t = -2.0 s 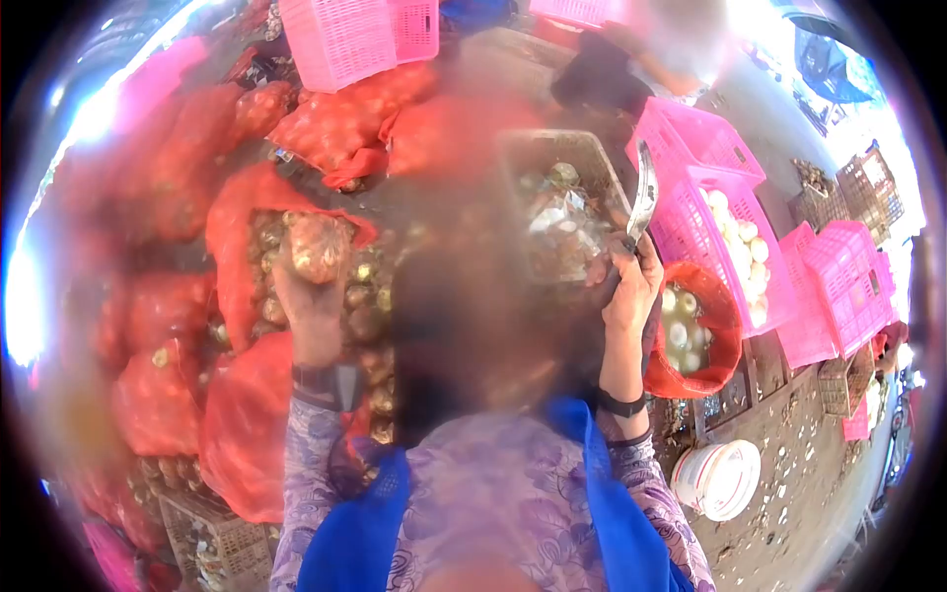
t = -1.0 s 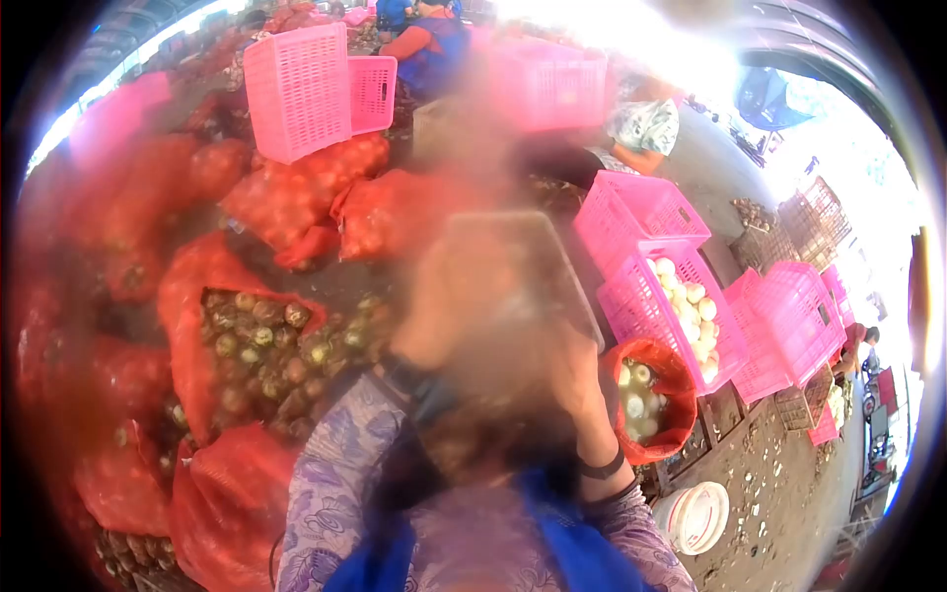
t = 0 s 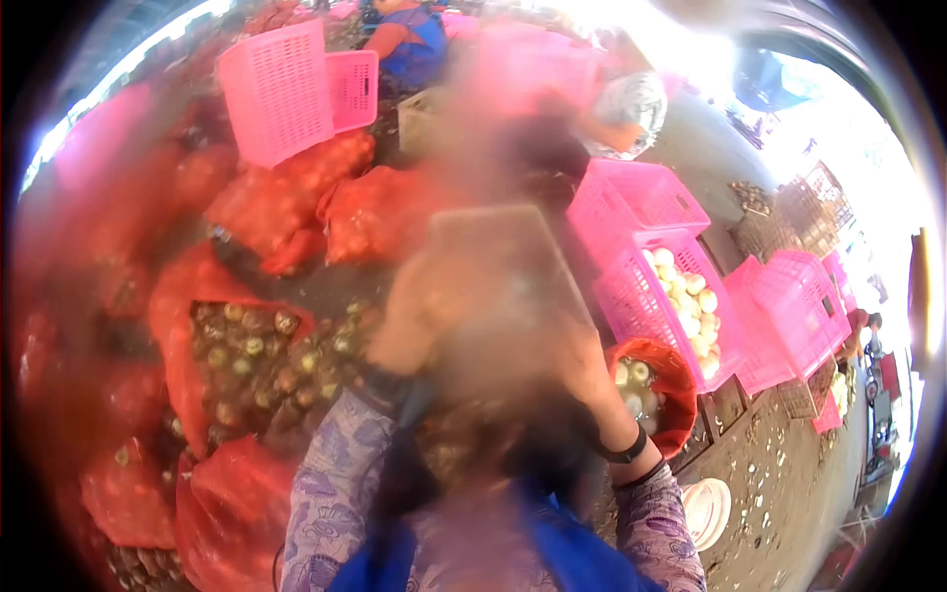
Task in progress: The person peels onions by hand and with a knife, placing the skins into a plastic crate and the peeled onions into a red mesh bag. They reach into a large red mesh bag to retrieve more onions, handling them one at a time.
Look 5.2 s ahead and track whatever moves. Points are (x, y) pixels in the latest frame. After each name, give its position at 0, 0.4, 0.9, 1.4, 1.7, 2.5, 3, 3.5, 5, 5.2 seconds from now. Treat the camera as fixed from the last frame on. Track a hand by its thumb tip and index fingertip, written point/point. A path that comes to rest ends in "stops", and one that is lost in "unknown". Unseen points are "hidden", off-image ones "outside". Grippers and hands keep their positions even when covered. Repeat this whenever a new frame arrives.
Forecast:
onion: (459, 281) (449, 289) (466, 291) (457, 286) (455, 291) (485, 308) (509, 322) (482, 318) (504, 289) (447, 262)
small metal knife: hidden hidden hidden (482, 342) (476, 306) (481, 279) hidden hidden hidden (641, 280)
left hand: (433, 254)/(453, 255) (440, 251)/(459, 258) (471, 290)/(476, 260) (428, 248)/(455, 248) (441, 256)/(464, 258) (471, 276)/(491, 280) (492, 304)/(505, 284) (475, 298)/(475, 276) (486, 280)/(509, 268) (418, 261)/(437, 250)
right hand: (548, 338)/(532, 318) (539, 350)/(520, 322) (516, 355)/(507, 330) (485, 359)/(472, 375) (486, 340)/(488, 339) (481, 330)/(503, 302) (538, 310)/(565, 285) (525, 324)/(537, 306) (544, 297)/(543, 293) (584, 292)/(581, 285)

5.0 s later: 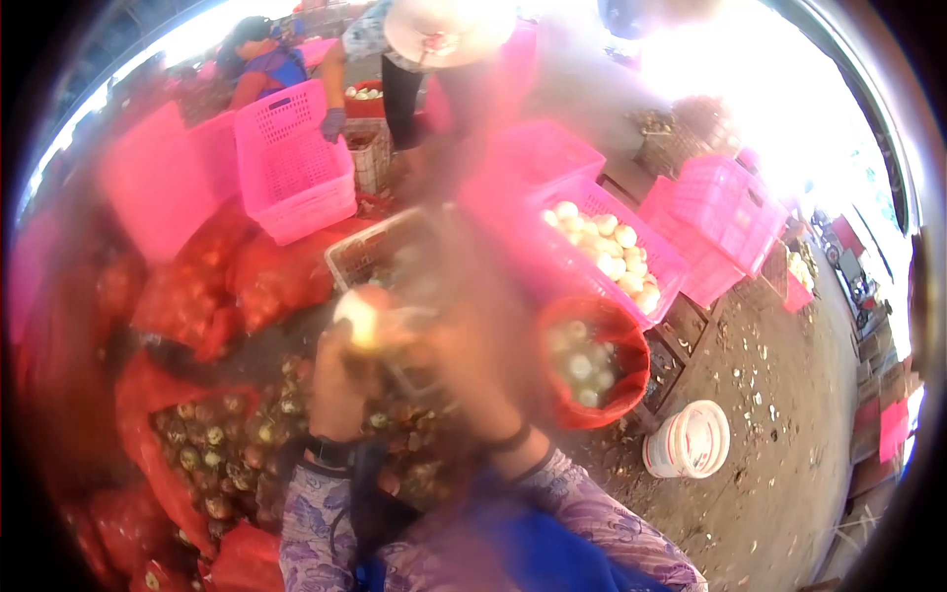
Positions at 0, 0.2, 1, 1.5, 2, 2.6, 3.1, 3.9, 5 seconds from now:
onion: (367, 318) (319, 307) (335, 312) (347, 303) (368, 304) (374, 303) (375, 307) (344, 304) (343, 319)
small metal knife: hidden (511, 254) (418, 281) (372, 295) (403, 291) (409, 296) hidden hidden hidden
left hand: (343, 318)/(369, 295) (290, 318)/(309, 299) (330, 313)/(341, 293) (357, 303)/(333, 290) (374, 300)/(352, 287) (375, 303)/(366, 284) (373, 302)/(370, 286) (331, 312)/(341, 291) (366, 331)/(332, 277)
right hand: (411, 311)/(412, 306) (456, 288)/(452, 282) (402, 341)/(389, 295) (389, 343)/(392, 299) (404, 334)/(406, 301) (410, 333)/(414, 299) (412, 338)/(416, 301) (421, 343)/(430, 310) (431, 354)/(422, 330)

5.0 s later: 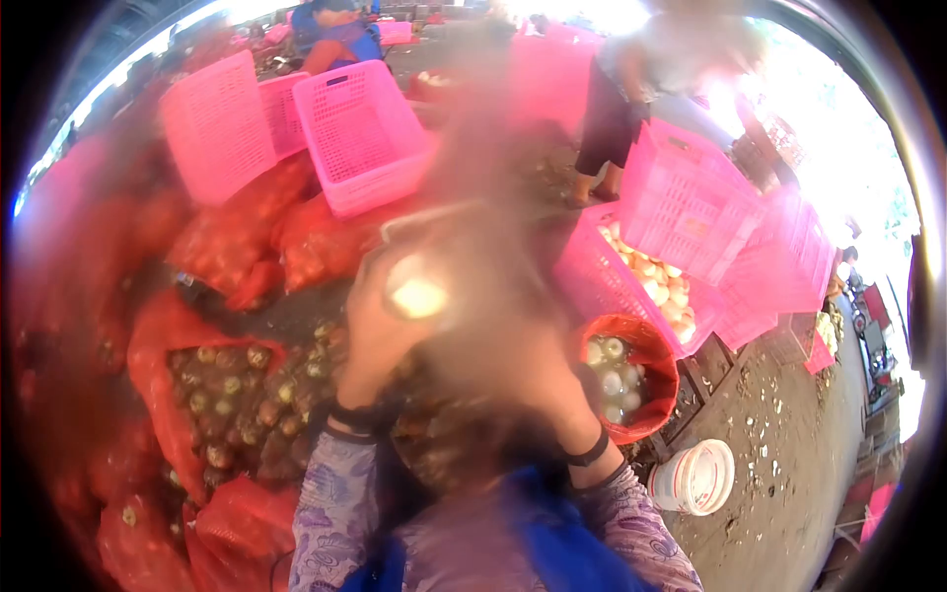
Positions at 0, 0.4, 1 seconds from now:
onion: (417, 289) (381, 274) (441, 291)
left hand: (436, 304)/(415, 244) (396, 294)/(378, 241) (451, 311)/(445, 266)
right hand: (492, 339)/(487, 315) (493, 361)/(494, 318) (497, 325)/(492, 297)

